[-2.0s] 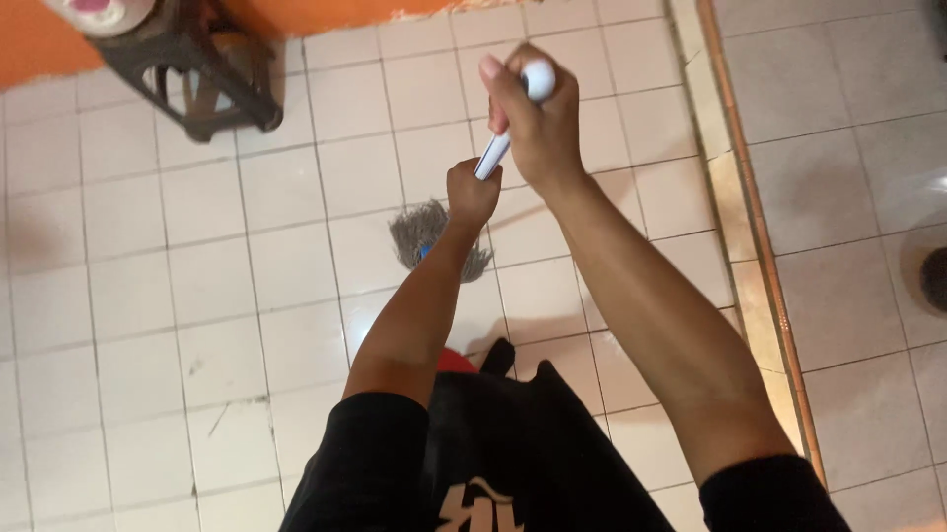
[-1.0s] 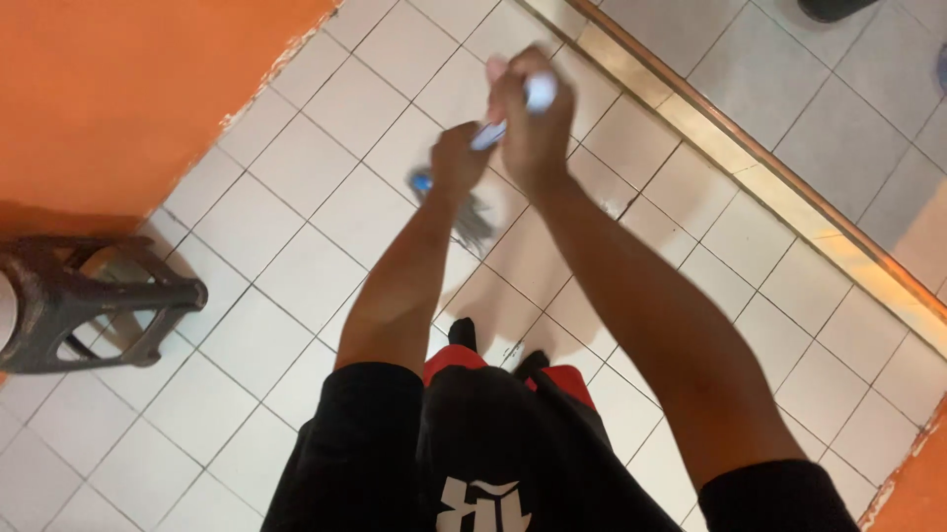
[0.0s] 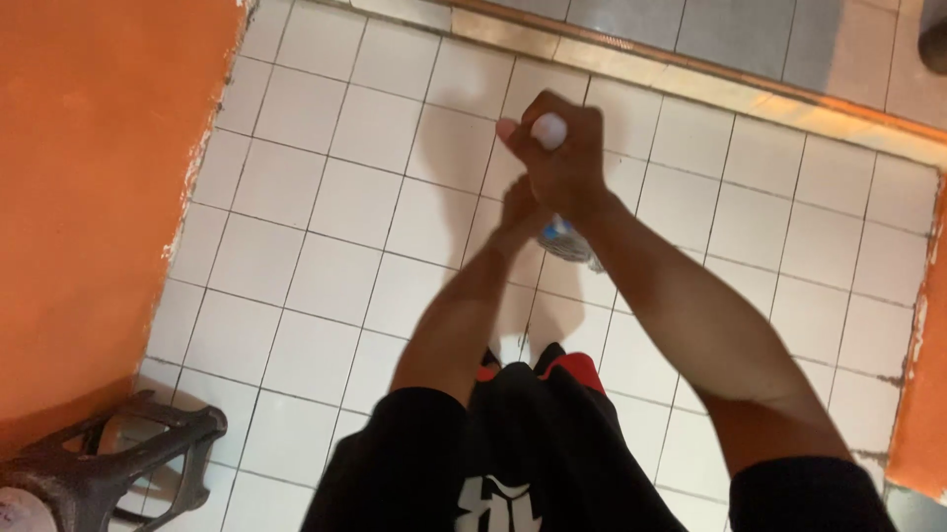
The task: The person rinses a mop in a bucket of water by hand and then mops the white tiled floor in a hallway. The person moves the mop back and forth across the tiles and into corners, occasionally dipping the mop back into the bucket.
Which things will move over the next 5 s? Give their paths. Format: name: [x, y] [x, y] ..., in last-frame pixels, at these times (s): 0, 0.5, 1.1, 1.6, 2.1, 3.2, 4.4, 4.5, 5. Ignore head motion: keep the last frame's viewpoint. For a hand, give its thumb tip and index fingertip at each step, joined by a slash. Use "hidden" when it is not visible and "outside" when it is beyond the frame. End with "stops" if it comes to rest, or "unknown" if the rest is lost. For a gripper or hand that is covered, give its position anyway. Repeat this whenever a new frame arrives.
grey string mop with white handle: [545, 204] [460, 181] [656, 223] [480, 236] [579, 259] [838, 273] [918, 292] outside outside
left hand: [569, 184]/[558, 185] [494, 169]/[480, 166] [669, 223]/[655, 222] [483, 234]/[475, 232] [596, 254]/[578, 256] [821, 288]/[819, 275] [884, 320]/[882, 302] [907, 342]/[898, 325] [930, 309]/[929, 294]
right hand: [502, 124]/[529, 139] [538, 124]/[548, 145] [633, 167]/[659, 179] [558, 203]/[562, 214] [694, 186]/[697, 205] outside outside outside outside

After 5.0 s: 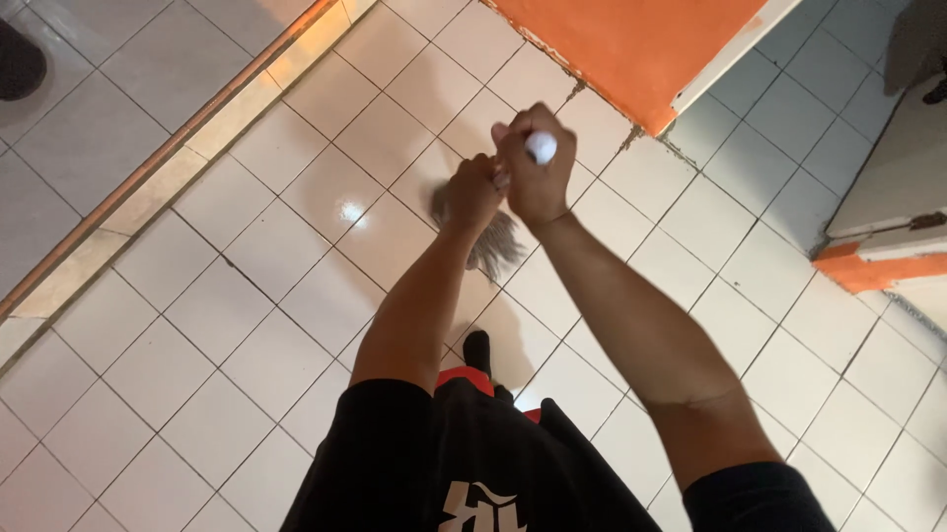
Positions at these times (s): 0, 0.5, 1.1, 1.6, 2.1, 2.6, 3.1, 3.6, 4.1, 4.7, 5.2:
grey string mop with white handle: [493, 185] [470, 129] [598, 153] [495, 110] [670, 118] [573, 77] [671, 49] [660, 8] [547, 22] [510, 52] [708, 72]
left hand: [505, 185]/[492, 175] [487, 156]/[477, 135] [606, 149]/[597, 142] [514, 137]/[504, 116] [665, 122]/[647, 123] [584, 109]/[578, 80] [661, 57]/[640, 59] [650, 19]/[634, 13] [554, 46]/[550, 38] [528, 74]/[517, 62] [710, 83]/[692, 88]
right hand: [502, 130]/[513, 147] [501, 136]/[507, 147] [595, 27]/[615, 41] [566, 104]/[572, 115] outside/[712, 2] [659, 62]/[659, 72] outside outside outside outside outside

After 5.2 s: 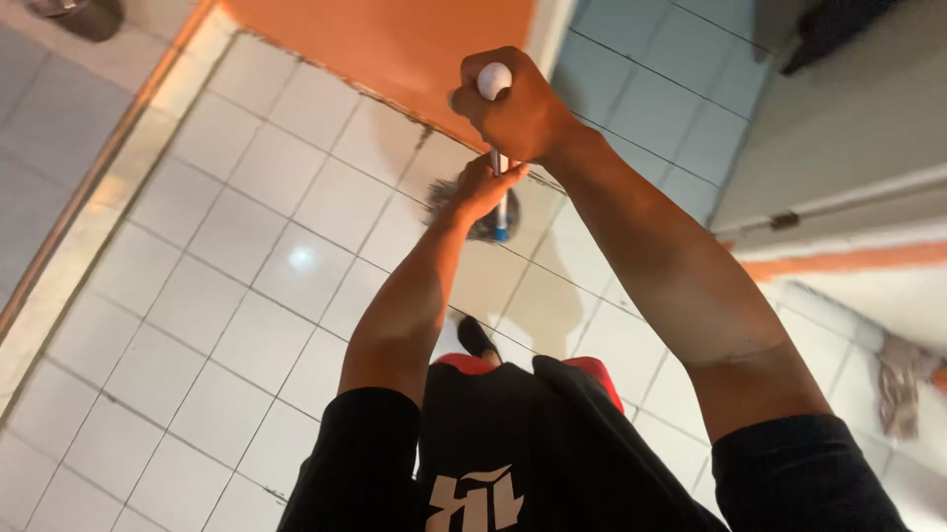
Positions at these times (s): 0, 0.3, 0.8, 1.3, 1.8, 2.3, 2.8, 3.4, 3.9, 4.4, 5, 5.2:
grey string mop with white handle: [500, 177] [623, 243] [657, 218] [595, 223] [746, 306] [601, 259] [579, 289] [676, 413] [493, 325] [641, 415] [620, 441] [507, 401]
left hand: [525, 165]/[515, 166] [634, 220]/[619, 192] [654, 202]/[649, 185] [608, 221]/[610, 216] [755, 302]/[764, 270] [605, 255]/[597, 250] [601, 277]/[588, 268] [694, 379]/[688, 362] [504, 313]/[493, 302] [659, 390]/[644, 360] [620, 422]/[617, 400] [522, 376]/[514, 367]
right hand: [459, 97]/[491, 109] [570, 169]/[589, 180] [725, 138]/[733, 156] [750, 203]/[753, 217] [721, 259]/[737, 274] [703, 221]/[712, 230] [701, 260]/[710, 279] [731, 361]/[748, 381] [601, 355]/[599, 366] [735, 423]/[744, 443] [703, 460]/[719, 479] [598, 449]/[602, 460]

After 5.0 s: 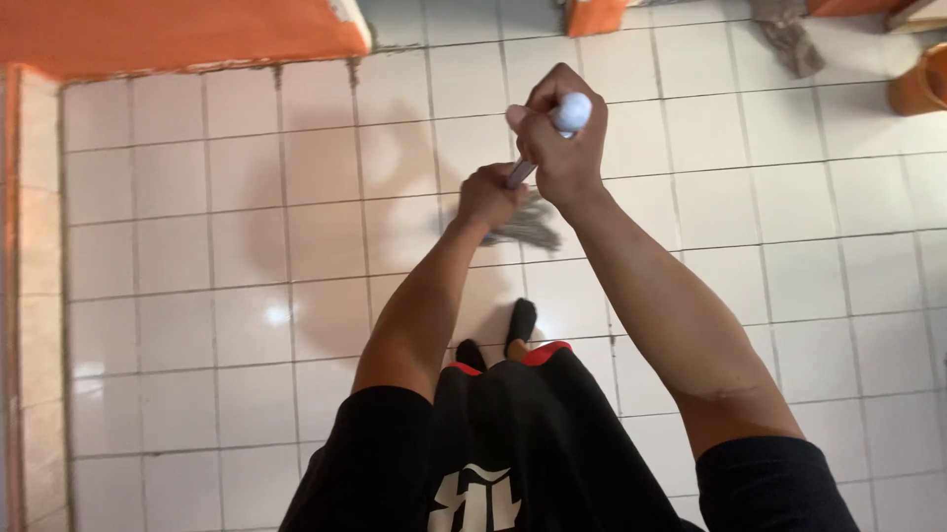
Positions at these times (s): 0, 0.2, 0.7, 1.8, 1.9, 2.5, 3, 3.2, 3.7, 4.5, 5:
grey string mop with white handle: [506, 188] [417, 231] [468, 261] [380, 304] [380, 310] [550, 334] [485, 343] [420, 331] [473, 339] [521, 393] outside
left hand: [525, 190]/[519, 177] [441, 218]/[434, 217] [508, 236]/[494, 227] [406, 286]/[400, 283] [414, 293]/[399, 285] [556, 278]/[551, 253] [505, 303]/[487, 269] [445, 304]/[438, 310] [505, 298]/[496, 295] [528, 337]/[521, 331] [364, 465]/[359, 469]
right hand: [521, 119]/[544, 127] [474, 196]/[481, 202] [502, 212]/[516, 228] [416, 290]/[428, 298] [427, 293]/[437, 303] [463, 330]/[495, 329] [422, 345]/[453, 339] [437, 324]/[452, 332] [497, 323]/[521, 333] [461, 413]/[495, 410] outside

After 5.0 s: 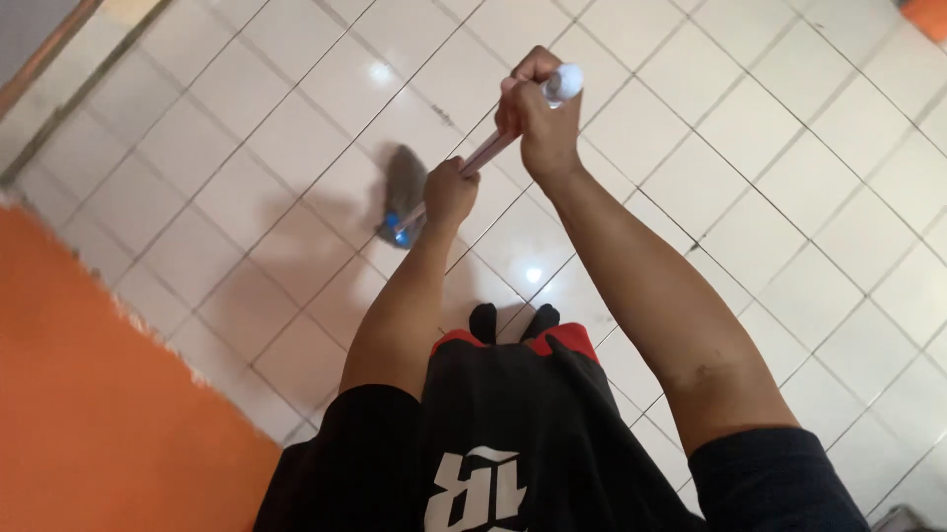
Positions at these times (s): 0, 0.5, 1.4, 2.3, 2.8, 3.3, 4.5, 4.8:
grey string mop with white handle: [454, 179] [361, 251] [258, 412] [204, 438] [234, 445] [204, 455] [286, 486] [342, 433]
left hand: [475, 173]/[466, 174] [388, 229]/[380, 233] [291, 359]/[283, 361] [231, 370]/[234, 379] [239, 372]/[245, 377] [226, 375]/[233, 378] [289, 385]/[303, 397] [383, 356]/[352, 367]
right hand: [514, 83]/[523, 94] [370, 150]/[380, 164] [179, 382]/[194, 380] [39, 466]/[65, 467] [9, 441]/[67, 440] [16, 525]/[53, 512] [107, 513]/[158, 473] [359, 375]/[374, 373]

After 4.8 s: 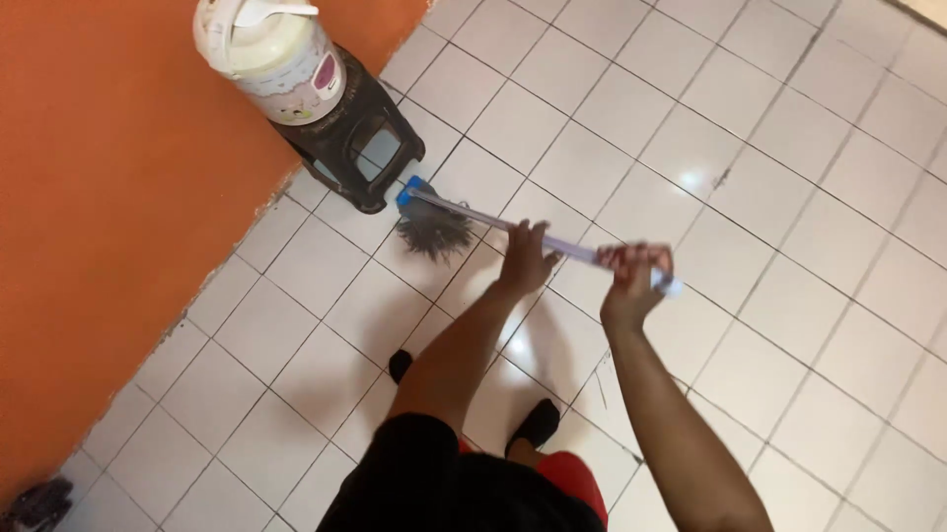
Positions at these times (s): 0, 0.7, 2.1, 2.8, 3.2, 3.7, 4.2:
grey string mop with white handle: [511, 229] [506, 241] [393, 237] [420, 264] [394, 252] [437, 238] [430, 209]
left hand: [557, 257]/[544, 228] [553, 275]/[547, 258] [494, 330]/[478, 307] [481, 310]/[472, 285] [477, 313]/[464, 288] [471, 301]/[459, 275] [478, 258]/[473, 229]
right hand: [638, 245]/[638, 258] [674, 300]/[672, 290] [490, 291]/[480, 272] [536, 317]/[526, 298] [491, 292]/[481, 277] [557, 298]/[549, 280] [527, 264]/[521, 246]

